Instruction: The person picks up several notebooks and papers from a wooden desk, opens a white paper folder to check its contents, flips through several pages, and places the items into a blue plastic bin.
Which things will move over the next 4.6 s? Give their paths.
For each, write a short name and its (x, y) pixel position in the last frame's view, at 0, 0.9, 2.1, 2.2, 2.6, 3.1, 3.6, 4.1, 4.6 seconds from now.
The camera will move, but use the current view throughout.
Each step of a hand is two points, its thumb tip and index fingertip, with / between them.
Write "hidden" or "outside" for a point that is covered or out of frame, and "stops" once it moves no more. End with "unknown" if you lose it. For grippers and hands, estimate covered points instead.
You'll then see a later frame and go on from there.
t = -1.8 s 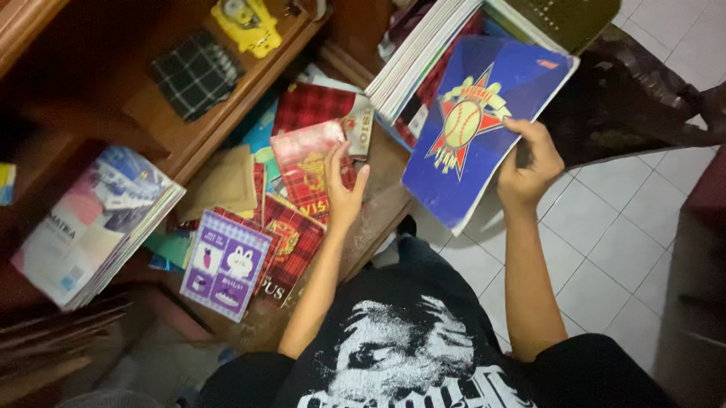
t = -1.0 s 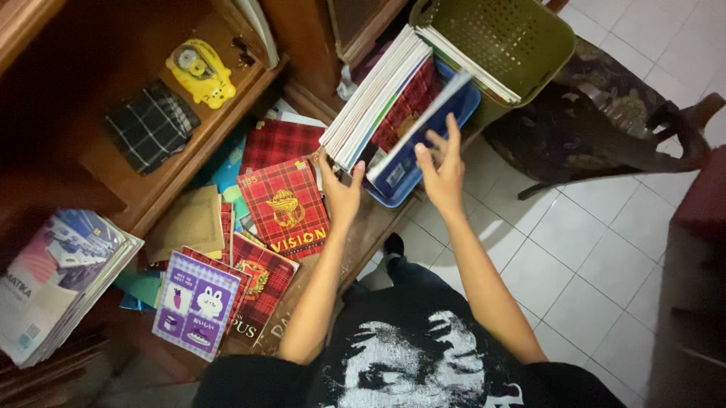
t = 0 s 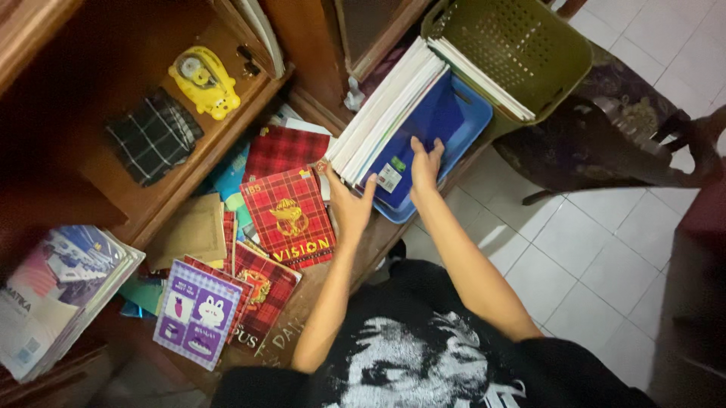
blue baseball notebook: (411, 142) (403, 140) (368, 153) stops
red plaid Vision notebook with gold emblem: (288, 218) (288, 218) (295, 225) (293, 229) (288, 244) (273, 261) (266, 259) (257, 259) (247, 258)
left hand: (374, 175)/(329, 158) (374, 179)/(328, 160) (298, 261)/(270, 250) (293, 261)/(266, 250) (276, 265)/(267, 251) (255, 298)/(255, 288) (250, 293)/(243, 279) (257, 284)/(244, 272) (273, 275)/(257, 262)
right hand: (415, 138)/(437, 137) (401, 137)/(426, 130) (332, 231)/(328, 217) (328, 232)/(320, 217) (325, 256)/(319, 241) (321, 260)/(315, 250) (310, 251)/(303, 246) (284, 253)/(280, 249) (265, 263)/(263, 255)

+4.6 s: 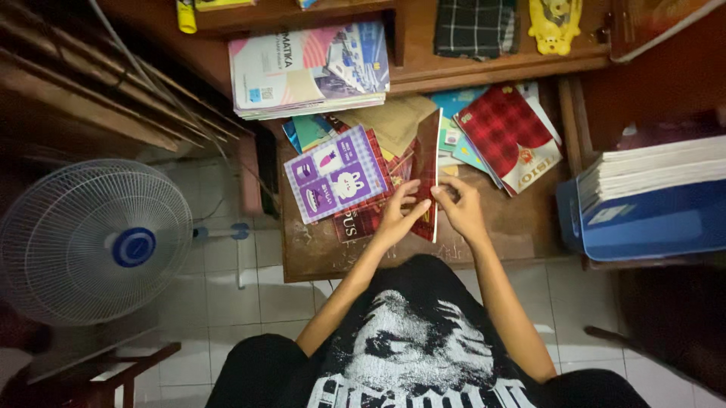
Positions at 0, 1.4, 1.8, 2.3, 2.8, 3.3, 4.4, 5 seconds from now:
left hand: (428, 203)/(418, 181) (435, 218)/(429, 185) (424, 211)/(424, 200) (417, 208)/(420, 201) (421, 209)/(423, 202) (405, 200)/(406, 198) (408, 199)/(412, 197) (405, 206)/(408, 201)
right hand: (434, 189)/(433, 182) (436, 201)/(434, 190) (432, 200)/(440, 189) (430, 199)/(436, 189) (432, 200)/(436, 193) (428, 198)/(431, 190) (420, 199)/(437, 183) (434, 203)/(435, 194)

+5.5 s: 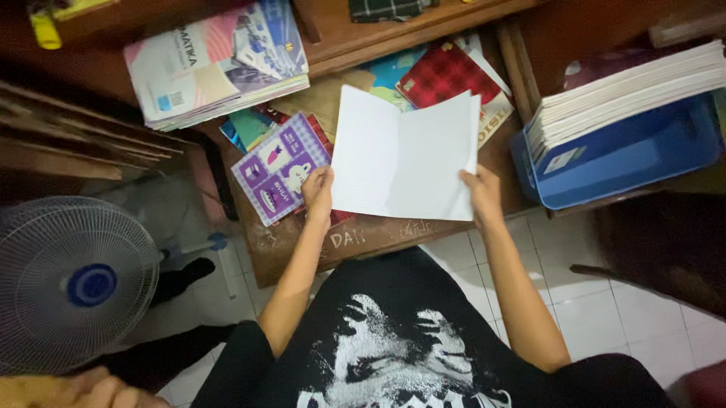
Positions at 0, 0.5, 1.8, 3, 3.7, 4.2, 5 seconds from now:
red plaid Vision notebook with gold emblem: (403, 156) (397, 153) (403, 139) (394, 135) (369, 141) (374, 127) (421, 141)
left hand: (330, 170)/(334, 168) (391, 174)/(392, 176) (411, 189)/(393, 160) (397, 177)/(396, 157) (353, 184)/(353, 165) (376, 168)/(375, 150) (399, 175)/(399, 152)
right hand: (461, 173)/(456, 167) (396, 171)/(399, 162) (402, 170)/(402, 165) (404, 173)/(412, 157) (376, 151)/(381, 139) (375, 152)/(379, 146) (443, 156)/(440, 151)

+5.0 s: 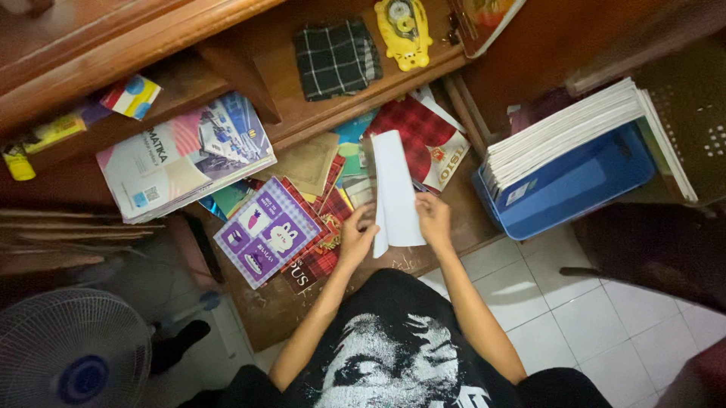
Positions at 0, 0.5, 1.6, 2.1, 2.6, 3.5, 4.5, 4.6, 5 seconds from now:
blue baseball notebook: (564, 165) (564, 165) (564, 165) (564, 165) (564, 165) (564, 165) (564, 165) (564, 165) (591, 193)
red plaid Vision notebook with gold emblem: (392, 193) (380, 187) (374, 186) (362, 188) (385, 187) (538, 216) (584, 223) (578, 223) (631, 248)
left hand: (377, 227)/(374, 205) (334, 225)/(337, 217) (368, 222)/(369, 218) (372, 225)/(373, 222) (393, 220)/(394, 214) (495, 262)/(505, 246) (606, 259)/(610, 251) (592, 255)/(593, 249) (590, 272)/(592, 229)
right hand: (415, 203)/(412, 198) (428, 204)/(428, 197) (408, 210)/(405, 204) (400, 214)/(397, 207) (395, 209)/(401, 198) (557, 267)/(562, 258) (693, 281)/(687, 263) (682, 274)/(671, 263) (722, 313)/(725, 293)

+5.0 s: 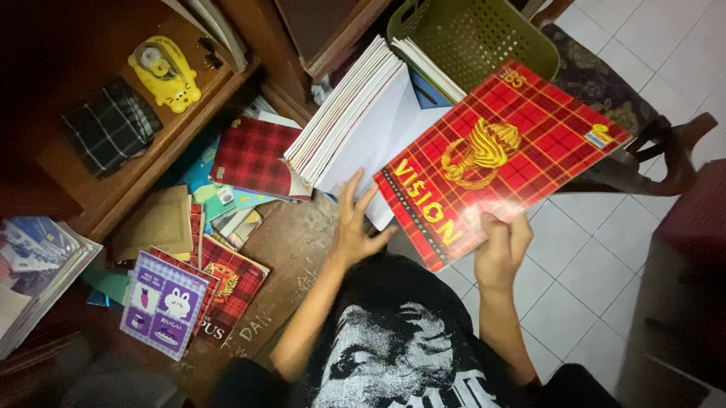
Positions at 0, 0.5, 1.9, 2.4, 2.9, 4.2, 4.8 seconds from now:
blue baseball notebook: (380, 142) (361, 146) hidden hidden hidden hidden hidden
red plaid Vision notebook with gold emblem: (490, 159) (454, 184) (327, 142) stops
red plaid Campus notebook: (229, 289) (229, 289) (229, 289) (220, 279) (228, 257) (208, 231) (201, 246)
left hand: (394, 222)/(371, 183) (315, 184)/(303, 162) (217, 281)/(190, 268) (182, 299)/(157, 299) (188, 296)/(153, 295) (202, 303)/(163, 284) (143, 309)/(150, 295)
right hand: (490, 215)/(487, 193) (468, 222)/(460, 217) (228, 332)/(219, 313) (173, 285)/(171, 273) (170, 286)/(176, 285) (171, 269)/(176, 271) (226, 232)/(231, 220)

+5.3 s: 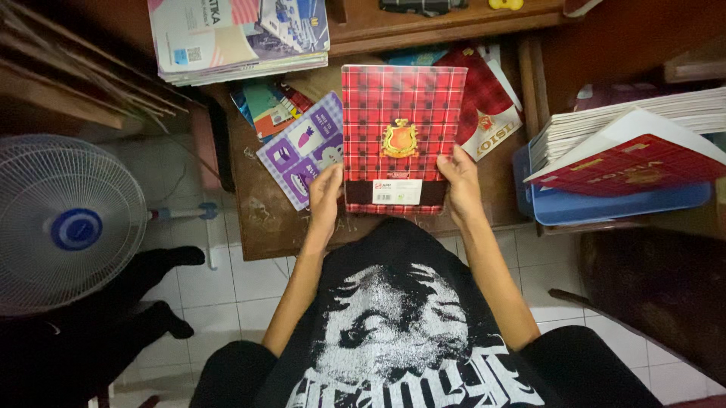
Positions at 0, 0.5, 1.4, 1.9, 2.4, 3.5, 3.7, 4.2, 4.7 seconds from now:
red plaid Campus notebook: (399, 139) (395, 151) (379, 162) (387, 167) (390, 161) (298, 156) (296, 155) (305, 131) (330, 125)
left hand: (341, 168)/(350, 161) (350, 165)/(353, 155) (385, 164)/(381, 153) (388, 173)/(385, 162) (390, 186)/(387, 171) (350, 189)/(345, 168) (331, 182)/(329, 166) (333, 174)/(327, 155) (363, 167)/(362, 156)
right hand: (438, 155)/(435, 139) (436, 154)/(431, 143) (382, 165)/(384, 144) (388, 180)/(396, 155) (397, 181)/(400, 163) (320, 190)/(316, 160) (312, 169)/(314, 145) (342, 211)/(343, 163) (348, 145)/(360, 132)

